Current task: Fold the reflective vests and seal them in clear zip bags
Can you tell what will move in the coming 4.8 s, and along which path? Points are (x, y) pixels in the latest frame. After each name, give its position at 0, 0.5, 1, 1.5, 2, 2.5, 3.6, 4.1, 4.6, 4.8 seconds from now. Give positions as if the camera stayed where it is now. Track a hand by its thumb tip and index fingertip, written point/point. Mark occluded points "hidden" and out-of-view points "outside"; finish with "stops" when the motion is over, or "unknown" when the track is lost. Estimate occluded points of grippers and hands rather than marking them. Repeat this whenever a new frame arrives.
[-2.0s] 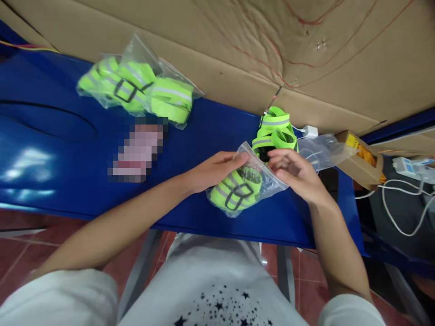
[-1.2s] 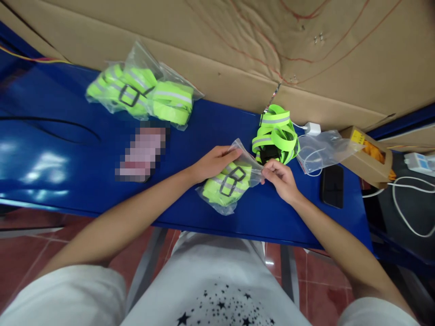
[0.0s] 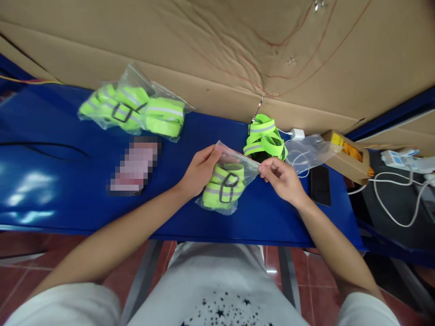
clear zip bag with folded reflective vest: (226, 180) (225, 179) (228, 185) (233, 192) (238, 197) (235, 198) (238, 202) (242, 209) (242, 211) (243, 214)
left hand: (226, 144)/(232, 154) (220, 141)/(230, 149) (224, 147)/(233, 156) (242, 167)/(241, 161) (252, 190)/(249, 165) (238, 162)/(242, 169) (239, 166)/(241, 175) (247, 180)/(252, 177) (247, 178)/(245, 180) (248, 179)/(244, 184)
right hand: (258, 167)/(258, 170) (259, 168)/(259, 173) (257, 174)/(259, 176) (257, 179)/(259, 181) (255, 181)/(258, 183) (251, 178)/(252, 178) (254, 179)/(255, 181) (253, 181)/(255, 184) (250, 182)/(252, 183) (249, 183)/(251, 184)

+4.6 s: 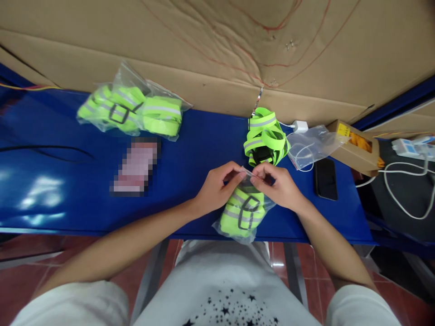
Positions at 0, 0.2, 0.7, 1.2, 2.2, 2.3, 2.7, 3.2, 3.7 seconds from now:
clear zip bag with folded reflective vest: (245, 209) (246, 212) (247, 215) (250, 192) (192, 115) stops
neon green reflective strap vest: (266, 139) (266, 139) (266, 139) (266, 139) (257, 143) (248, 150) (247, 153) (237, 155) (247, 151)
left hand: (248, 175)/(246, 178) (249, 177)/(245, 181) (249, 179)/(247, 181) (255, 197)/(252, 166) (246, 164)/(248, 136) (243, 161)/(242, 132) (242, 155)/(236, 146) (237, 147)/(234, 146) (250, 176)/(258, 159)
right hand: (252, 179)/(253, 180) (251, 180)/(253, 181) (250, 183)/(251, 183) (266, 164)/(264, 167) (250, 173)/(249, 152) (245, 181)/(236, 166) (254, 172)/(254, 159) (251, 188)/(255, 155) (258, 168)/(266, 151)

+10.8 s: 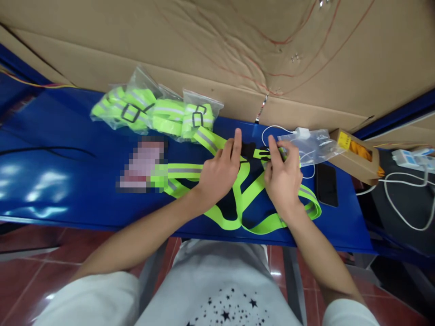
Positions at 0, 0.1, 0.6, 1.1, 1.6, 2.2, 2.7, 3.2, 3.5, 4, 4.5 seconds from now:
neon green reflective strap vest: (241, 186) (242, 186) (243, 186) (250, 176) (287, 143) (264, 144) (255, 158) (253, 171) (256, 166) (248, 168) (262, 164)
left hand: (229, 160)/(241, 133) (230, 159)/(241, 132) (233, 162)/(245, 136) (238, 143)/(247, 97) (306, 140)/(300, 57) (291, 121)/(289, 88) (280, 138)/(282, 116) (282, 154)/(284, 137) (287, 157)/(290, 141) (277, 155)/(276, 138) (289, 164)/(288, 148)
right hand: (273, 161)/(266, 138) (274, 161)/(267, 137) (275, 161)/(268, 137) (257, 163)/(268, 119) (331, 111)/(285, 111) (295, 79)/(267, 84) (272, 109)/(262, 111) (271, 121)/(269, 128) (286, 101)/(285, 107) (254, 136)/(255, 104) (268, 117)/(273, 128)

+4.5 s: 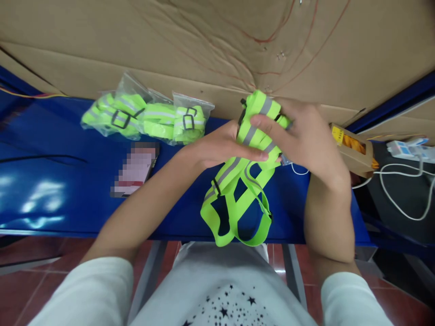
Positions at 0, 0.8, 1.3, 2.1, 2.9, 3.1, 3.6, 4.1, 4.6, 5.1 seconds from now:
neon green reflective strap vest: (250, 163) (252, 149) (244, 146) (275, 113) (272, 135) (272, 138) (244, 163) (262, 134) (276, 128) (312, 116)
left hand: (275, 161)/(275, 146) (272, 159)/(278, 135) unknown
right hand: (250, 116)/(259, 127) (271, 92)/(264, 90) (241, 135)/(240, 99) (268, 107)/(288, 38) (278, 98)/(274, 100) (290, 88)/(280, 114) (238, 144)/(243, 133) (254, 110)/(261, 112) (310, 69)/(294, 83) (374, 43)/(348, 64)

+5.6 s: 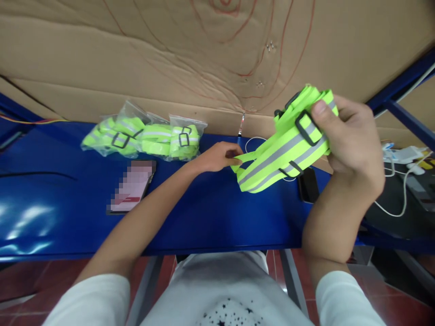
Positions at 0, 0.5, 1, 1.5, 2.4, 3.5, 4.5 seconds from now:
neon green reflective strap vest: (292, 140) (257, 146) (252, 159) (240, 158) (256, 136) (249, 147) (242, 146)
left hand: (246, 164)/(243, 160) (255, 174)/(263, 138) (256, 181)/(258, 174) (252, 173)/(255, 162) (249, 153)/(248, 148) (252, 176)/(249, 166) (248, 171)/(245, 171)
right hand: (308, 104)/(298, 113) (251, 132)/(254, 112) (256, 111)/(256, 126) (232, 160)/(231, 120) (245, 130)/(253, 107) (247, 119)/(244, 134) (230, 145)/(242, 137)

